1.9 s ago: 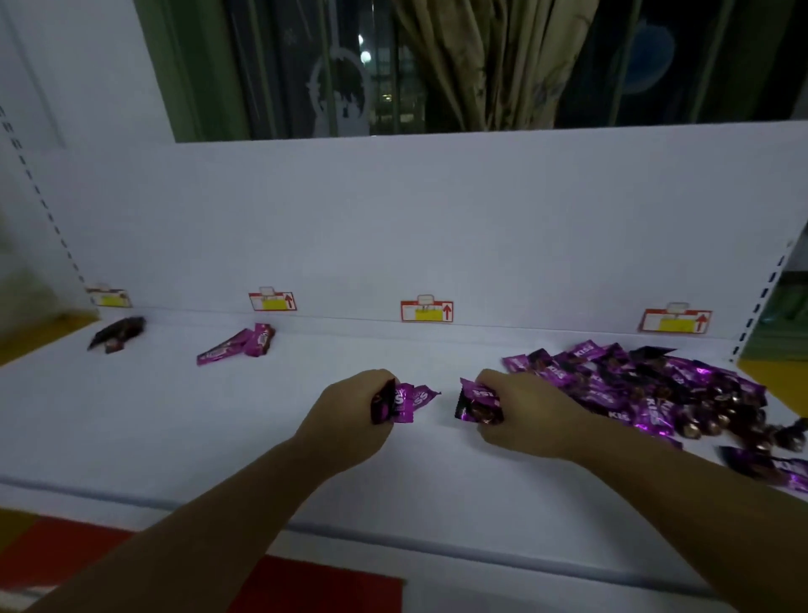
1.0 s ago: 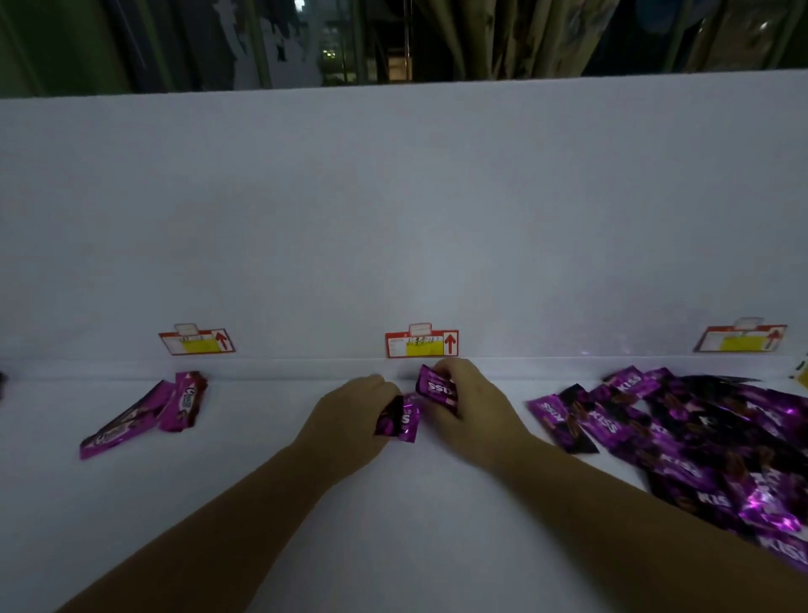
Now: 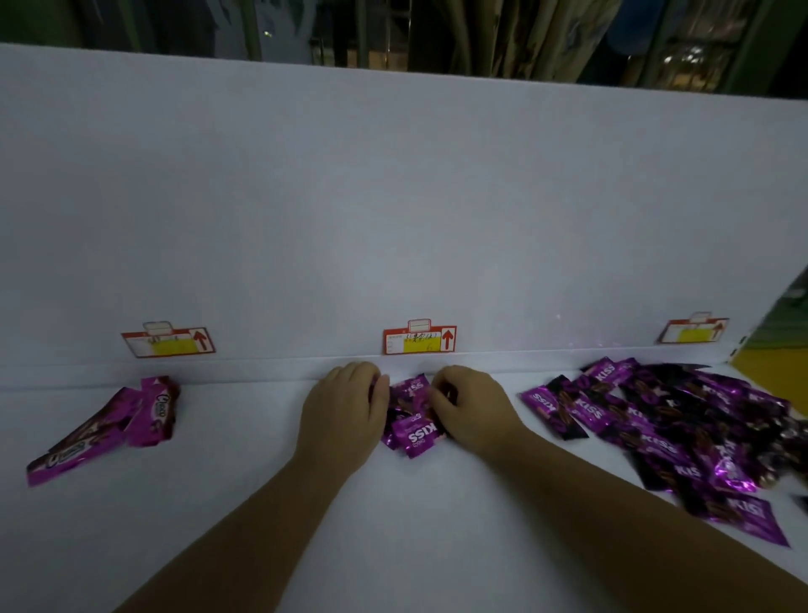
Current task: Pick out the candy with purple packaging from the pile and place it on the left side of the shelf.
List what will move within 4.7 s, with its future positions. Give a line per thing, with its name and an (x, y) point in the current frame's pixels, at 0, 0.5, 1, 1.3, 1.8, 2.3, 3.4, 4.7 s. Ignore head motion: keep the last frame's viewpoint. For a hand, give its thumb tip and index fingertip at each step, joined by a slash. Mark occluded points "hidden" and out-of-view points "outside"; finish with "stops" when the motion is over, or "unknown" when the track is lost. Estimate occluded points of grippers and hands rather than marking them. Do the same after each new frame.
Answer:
bunch of purple KISS candy packets: hidden hidden hidden hidden (578, 402) (583, 386) (583, 366) (625, 433)
bunch of purple KISS candy packets: hidden hidden hidden hidden hidden (699, 380) hidden (609, 374)
left hand: (382, 372)/(377, 387) (402, 395)/(392, 378) (616, 450)/(614, 424) (701, 516)/(686, 473) (602, 415)/(542, 386) (609, 401)/(569, 386) (579, 385)/(587, 347) (683, 449)/(600, 387)
right hand: (428, 384)/(433, 395) (510, 475)/(507, 442) (703, 596)/(669, 539) outside (752, 465)/(722, 440) (697, 386)/(674, 357) (609, 417)/(605, 397) (612, 387)/(609, 369)

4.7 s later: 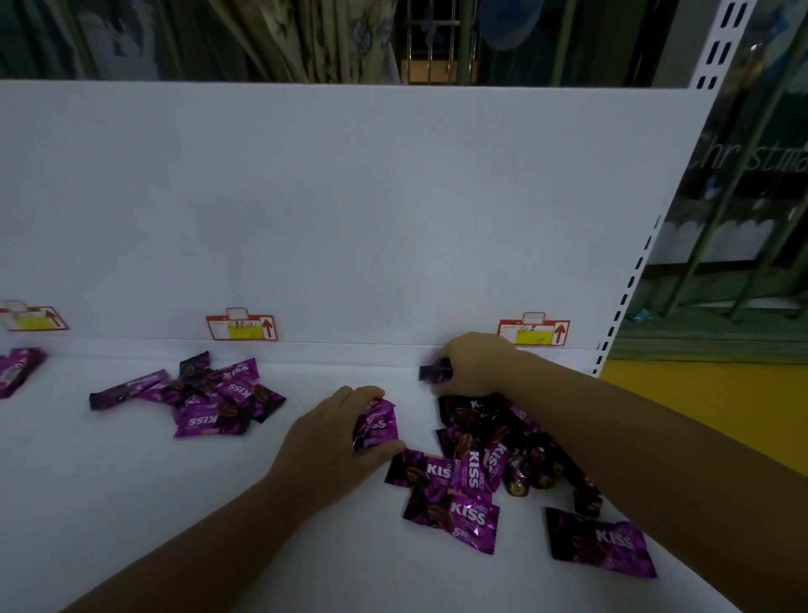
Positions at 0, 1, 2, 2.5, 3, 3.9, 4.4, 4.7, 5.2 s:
bunch of purple KISS candy packets: (375, 425) (365, 413) (156, 382) (176, 382) (153, 378) hidden hidden hidden hidden
bunch of purple KISS candy packets: (437, 372) (402, 321) (205, 382) (186, 389) (163, 398) hidden hidden hidden hidden
bunch of purple KISS candy packets: (600, 542) (600, 542) (600, 542) (600, 542) (600, 542) (600, 542) (570, 533) (564, 533) (571, 576)
left hand: (405, 443)/(385, 380) (389, 426)/(369, 371) (150, 407)/(161, 374) (173, 414)/(190, 351) (128, 385)/(165, 364) (358, 408)/(380, 387) (479, 542)/(462, 450) (494, 543)/(465, 440) (490, 543)/(464, 494)
right hand: (429, 385)/(445, 367) (410, 303)/(402, 311) (194, 380)/(213, 343) (135, 417)/(200, 345) (113, 419)/(171, 364) (368, 458)/(375, 422) (606, 575)/(590, 545) (600, 590)/(585, 571) (596, 608)/(571, 584)

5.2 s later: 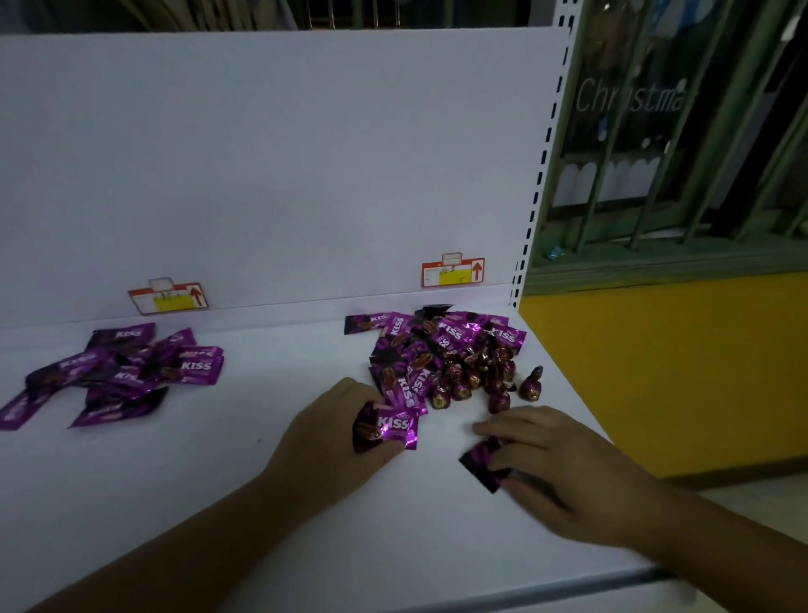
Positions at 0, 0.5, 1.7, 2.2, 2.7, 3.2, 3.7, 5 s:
bunch of purple KISS candy packets: (385, 426) (328, 418) (333, 352) (376, 310) (368, 326) (362, 314) (361, 316) (234, 380)
bunch of purple KISS candy packets: (486, 463) (455, 459) (413, 471) (429, 481) (433, 479) (529, 291) (493, 319) (409, 293)
left hand: (411, 443)/(391, 410) (346, 412)/(341, 382) (348, 379)/(337, 361) (404, 331)/(377, 334) (377, 345)/(362, 335) (367, 326)/(358, 323) (375, 329)/(372, 311) (248, 388)/(250, 373)
right hand: (499, 476)/(482, 464) (414, 460)/(417, 450) (359, 495)/(382, 431) (391, 466)/(412, 450) (414, 498)/(437, 466) (491, 298)/(509, 288) (484, 332)/(489, 319) (408, 299)/(402, 289)

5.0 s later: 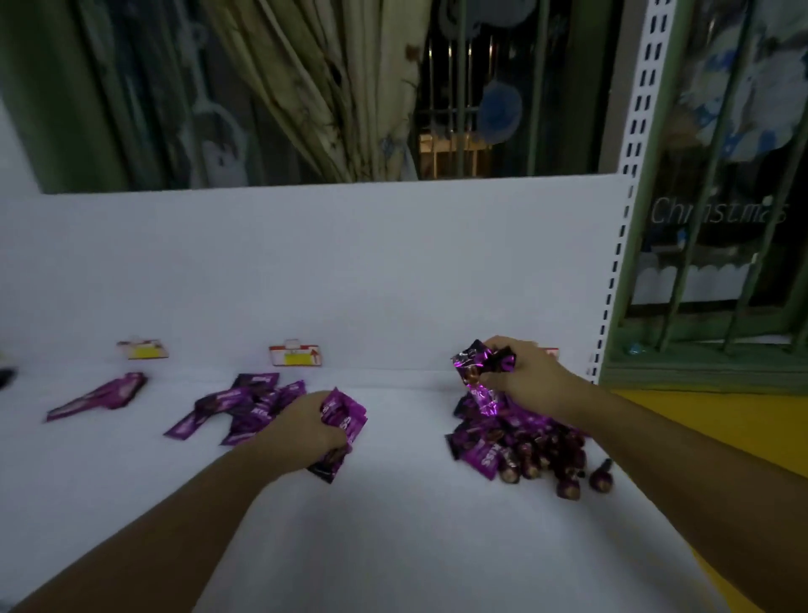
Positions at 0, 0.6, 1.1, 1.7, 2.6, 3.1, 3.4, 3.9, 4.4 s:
bunch of purple KISS candy packets: (338, 427) (139, 486) (178, 433) (210, 418) hidden hidden hidden hidden hidden
bunch of purple KISS candy packets: (482, 373) (277, 433) (270, 387) (241, 399) hidden hidden hidden hidden hidden
left hand: (345, 436)/(349, 423) (149, 493)/(142, 490) (197, 431)/(187, 423) (207, 426)/(237, 373) (211, 380)/(227, 375) (337, 452)/(355, 419) (401, 495)/(419, 453) (469, 414)/(472, 385) (515, 403)/(513, 361)
right hand: (481, 378)/(476, 370) (265, 440)/(271, 424) (259, 391)/(266, 373) (239, 365)/(257, 359) (254, 448)/(275, 420) (320, 564)/(336, 501) outside/(403, 562) (512, 446)/(520, 428) (572, 410)/(575, 392)

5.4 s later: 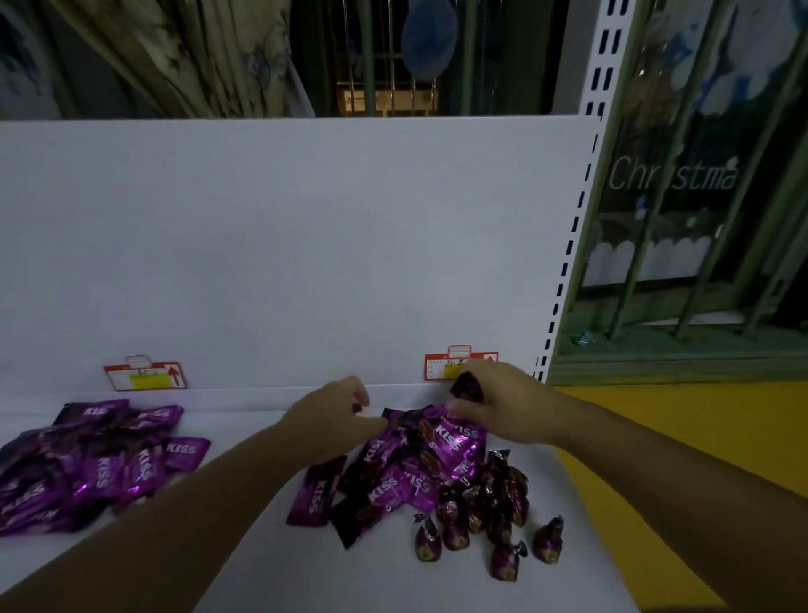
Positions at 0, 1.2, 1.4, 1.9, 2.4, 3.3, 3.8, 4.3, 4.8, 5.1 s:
bunch of purple KISS candy packets: (316, 490) (297, 493) (293, 485) (341, 463) (344, 485) outside outside outside outside outside
bunch of purple KISS candy packets: (466, 389) (441, 398) (437, 399) (460, 394) (441, 370) (132, 596) (11, 597) outside outside outside
left hand: (386, 422)/(370, 403) (322, 440)/(281, 448) (325, 469)/(299, 438) (361, 488)/(348, 460) (356, 498)/(345, 472) outside outside outside outside outside
right hand: (441, 401)/(458, 400) (436, 413)/(439, 393) (434, 409)/(433, 389) (454, 399)/(444, 361) (434, 375)/(426, 366) (104, 580)/(105, 568) outside/(0, 574) outside/(6, 489) outside outside

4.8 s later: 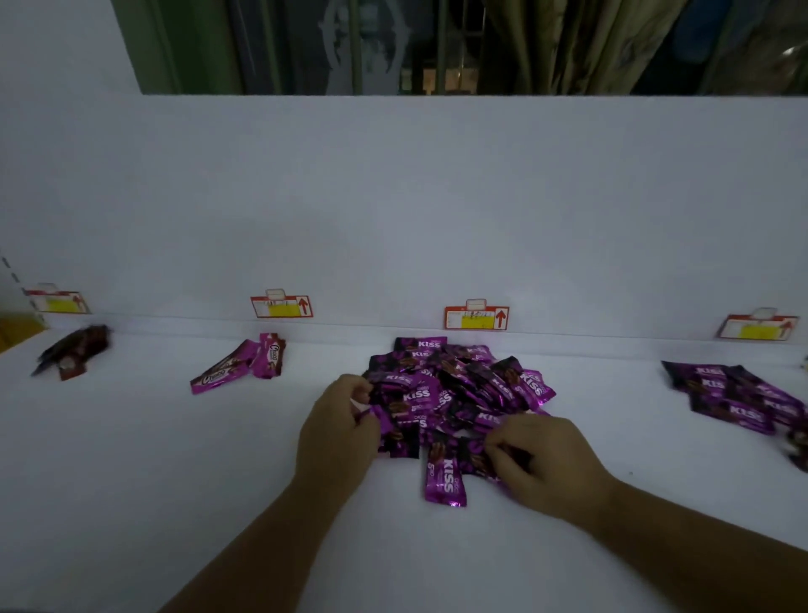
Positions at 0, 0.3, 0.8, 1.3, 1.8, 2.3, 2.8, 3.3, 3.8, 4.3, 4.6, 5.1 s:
bunch of purple KISS candy packets: (482, 452) (488, 458) (503, 498) hidden hidden hidden hidden hidden hidden hidden hidden hidden
bunch of purple KISS candy packets: (707, 386) (707, 386) (707, 386) (707, 386) (707, 386) (724, 388) (692, 384) (674, 382) (689, 400) (555, 451) (381, 516) (383, 450)
bunch of purple KISS candy packets: (761, 401) (761, 401) (761, 401) (761, 401) (761, 401) (761, 401) (747, 381) (786, 337) outside (668, 395) (534, 462) (491, 448)
left hand: (365, 413)/(375, 391) (368, 417)/(384, 392) (399, 407)/(402, 389) (703, 442)/(672, 384) (769, 478)/(737, 414) (787, 419)/(725, 352) (729, 387)/(697, 365) (725, 389)/(677, 373) (733, 404)/(717, 388) (613, 434)/(594, 434) (419, 522)/(421, 500) (383, 468)/(399, 445)
right hand: (493, 448)/(489, 458) (510, 473)/(504, 459) (526, 491)/(524, 484) outside/(772, 506) outside outside (753, 409)/(779, 388) (793, 352)/(786, 353) outside/(794, 340) (679, 422)/(688, 420) (531, 488)/(553, 496) (489, 465)/(472, 442)

